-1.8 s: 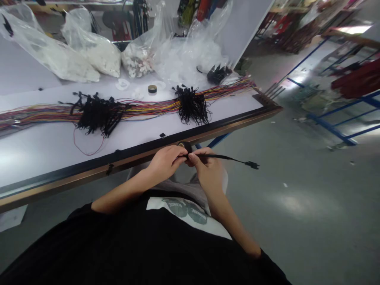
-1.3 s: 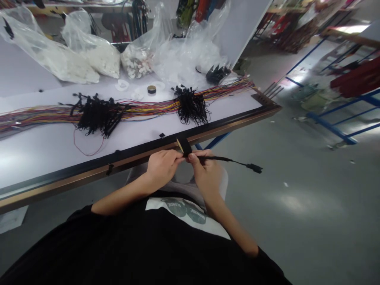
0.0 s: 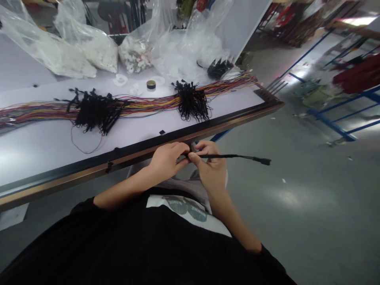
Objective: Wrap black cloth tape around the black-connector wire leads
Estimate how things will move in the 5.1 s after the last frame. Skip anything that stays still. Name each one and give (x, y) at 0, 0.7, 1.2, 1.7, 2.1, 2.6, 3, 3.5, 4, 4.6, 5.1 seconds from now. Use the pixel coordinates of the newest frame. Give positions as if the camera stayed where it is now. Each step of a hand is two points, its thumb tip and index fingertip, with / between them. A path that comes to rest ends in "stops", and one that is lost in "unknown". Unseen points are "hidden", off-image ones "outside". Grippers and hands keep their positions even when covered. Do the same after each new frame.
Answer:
black cloth tape roll: (192, 148) (192, 154) (188, 155) (192, 152) (191, 152) (190, 154) (190, 155) (191, 162) (196, 167) (199, 162) (193, 157)
black connector wire lead: (218, 156) (186, 144) (187, 145) (182, 148) (181, 148) (172, 151) (176, 155) (183, 158) (194, 169) (193, 164) (182, 153)
left hand: (186, 157)/(187, 155) (184, 152)/(181, 156) (181, 155)/(184, 153) (185, 162)/(184, 167) (180, 161)/(181, 166) (181, 164)/(183, 170) (179, 168)/(180, 172) (183, 169)/(182, 172) (187, 182)/(186, 189) (189, 170)/(183, 174) (179, 160)/(173, 166)
right hand: (191, 151)/(196, 159) (186, 155)/(182, 147) (186, 156)/(180, 147) (189, 159)/(179, 148) (189, 159)/(178, 148) (186, 160)/(176, 151) (187, 163)/(177, 153) (189, 169)/(186, 169) (194, 169)/(186, 163) (192, 161)/(194, 167) (191, 155)/(189, 157)

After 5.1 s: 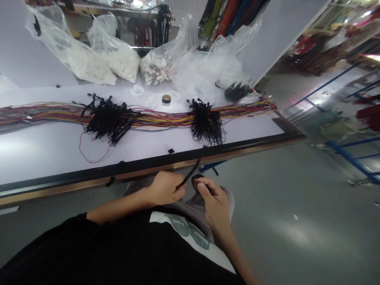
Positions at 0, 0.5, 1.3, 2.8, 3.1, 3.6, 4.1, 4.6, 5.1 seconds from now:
black cloth tape roll: (199, 184) (212, 174) (216, 131) (228, 124) (214, 145) (215, 164) (213, 170) (212, 170) (198, 163)
black connector wire lead: (188, 177) (104, 131) hidden hidden hidden hidden hidden hidden hidden
black connector wire lead: hidden hidden hidden (237, 114) (221, 147) (221, 165) (219, 169) (218, 170) (192, 160)
left hand: (183, 184)/(176, 190) (110, 135)/(100, 144) (107, 132)/(103, 136) (111, 133)/(107, 137) (121, 135)/(121, 138) (164, 129)/(165, 131) (163, 128)/(164, 132) (163, 127)/(163, 132) (192, 149)/(193, 155)
right hand: (198, 182)/(194, 182) (212, 170)/(208, 168) (211, 129)/(211, 130) (240, 113)/(239, 114) (224, 132)/(225, 136) (225, 157)/(226, 159) (221, 163)/(222, 165) (222, 164)/(222, 165) (195, 169)/(196, 166)

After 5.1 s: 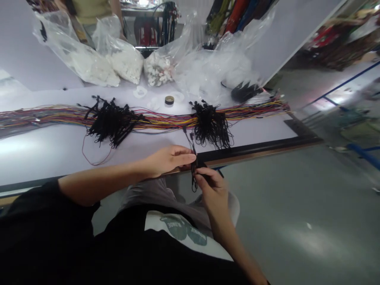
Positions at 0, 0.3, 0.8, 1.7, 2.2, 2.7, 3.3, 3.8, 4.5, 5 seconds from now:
black cloth tape roll: (200, 168) (193, 169) (195, 158) (185, 128) (213, 121) (199, 149) (196, 172) (197, 173) (198, 176) (202, 175)
black connector wire lead: (194, 165) (185, 156) (176, 144) (177, 141) (161, 143) (183, 157) (177, 162) (181, 166) (190, 169) (194, 169)
left hand: (193, 154)/(194, 160) (189, 144)/(190, 148) (169, 127)/(169, 130) (176, 119)/(172, 124) (169, 119)/(171, 121) (186, 160)/(184, 163) (188, 168)/(187, 160) (190, 171)/(188, 176) (187, 169)/(190, 168) (192, 171)/(189, 173)
right hand: (197, 174)/(197, 171) (186, 168)/(182, 165) (186, 157)/(183, 155) (183, 119)/(192, 124) (206, 116)/(209, 118) (194, 141)/(191, 143) (190, 181)/(199, 148) (190, 178)/(189, 160) (194, 170)/(190, 173) (193, 171)/(189, 164)

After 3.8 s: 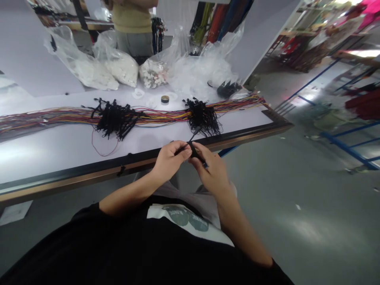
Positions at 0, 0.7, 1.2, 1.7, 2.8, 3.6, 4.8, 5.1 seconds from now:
black cloth tape roll: (197, 153) (198, 153) (200, 154) (190, 142) (189, 143) (194, 145) (190, 144) (192, 168)
black connector wire lead: (183, 147) (191, 149) (194, 149) (196, 155) (198, 152) (199, 153) (206, 156) (208, 154)
left hand: (191, 149)/(190, 153) (189, 148)/(191, 148) (193, 148)/(190, 152) (197, 156)/(191, 155) (198, 149)/(191, 149) (193, 156)/(191, 156) (204, 150)/(194, 150) (198, 187)/(200, 161)
right hand: (192, 157)/(189, 143) (195, 148)/(191, 153) (193, 151)/(189, 147) (198, 151)/(192, 150) (199, 152)/(198, 155) (197, 152)/(198, 151) (199, 152)/(201, 154) (206, 148)/(209, 152)

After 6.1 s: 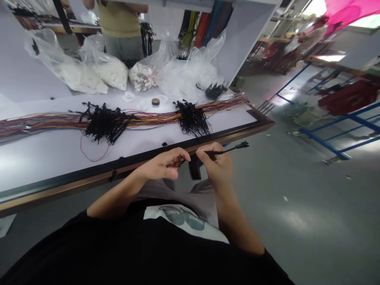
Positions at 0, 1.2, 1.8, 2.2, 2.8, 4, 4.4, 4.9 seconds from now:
black cloth tape roll: (195, 168) (189, 165) (188, 142) (181, 145) (192, 158) (192, 154) (190, 157) (187, 158)
black connector wire lead: (207, 153) (210, 155) (210, 154) (215, 153) (216, 157) (185, 144) (184, 146) (180, 149)
left hand: (189, 178)/(188, 161) (195, 160)/(189, 154) (192, 149)/(188, 148) (190, 157)/(188, 151) (189, 159)/(188, 156) (187, 153)/(186, 150) (184, 155)/(182, 158) (184, 163)/(183, 162)
right hand: (196, 149)/(198, 153) (195, 150)/(198, 155) (192, 150)/(193, 154) (196, 147)/(196, 153) (196, 151)/(197, 157) (190, 155)/(184, 142) (188, 158)/(184, 144) (185, 159)/(181, 152)

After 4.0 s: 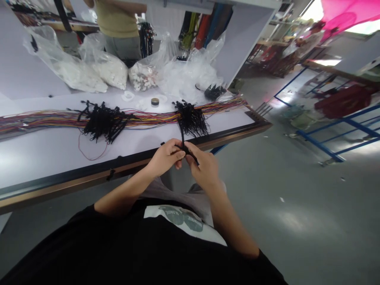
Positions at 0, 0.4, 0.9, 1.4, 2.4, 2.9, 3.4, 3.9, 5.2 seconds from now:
black cloth tape roll: (190, 154) (188, 157) (186, 158) (185, 161) (198, 164) (190, 164) (195, 169) hidden (188, 152)
black connector wire lead: (183, 144) (183, 146) (178, 149) (177, 151) (198, 162) (195, 164) (100, 121) hidden hidden
left hand: (185, 153)/(184, 150) (182, 155)/(181, 158) (182, 162)/(181, 162) (179, 162)/(175, 169) (186, 172)/(179, 176) (171, 164)/(171, 164) (105, 120)/(100, 129) (179, 142)/(176, 144) (180, 139)/(179, 144)
right hand: (188, 155)/(182, 142) (186, 158)/(183, 144) (184, 159)/(179, 152) (182, 162)/(176, 152) (187, 163)/(186, 164) (181, 160)/(181, 162) (193, 164)/(190, 165) (197, 136)/(196, 138) (187, 158)/(187, 142)

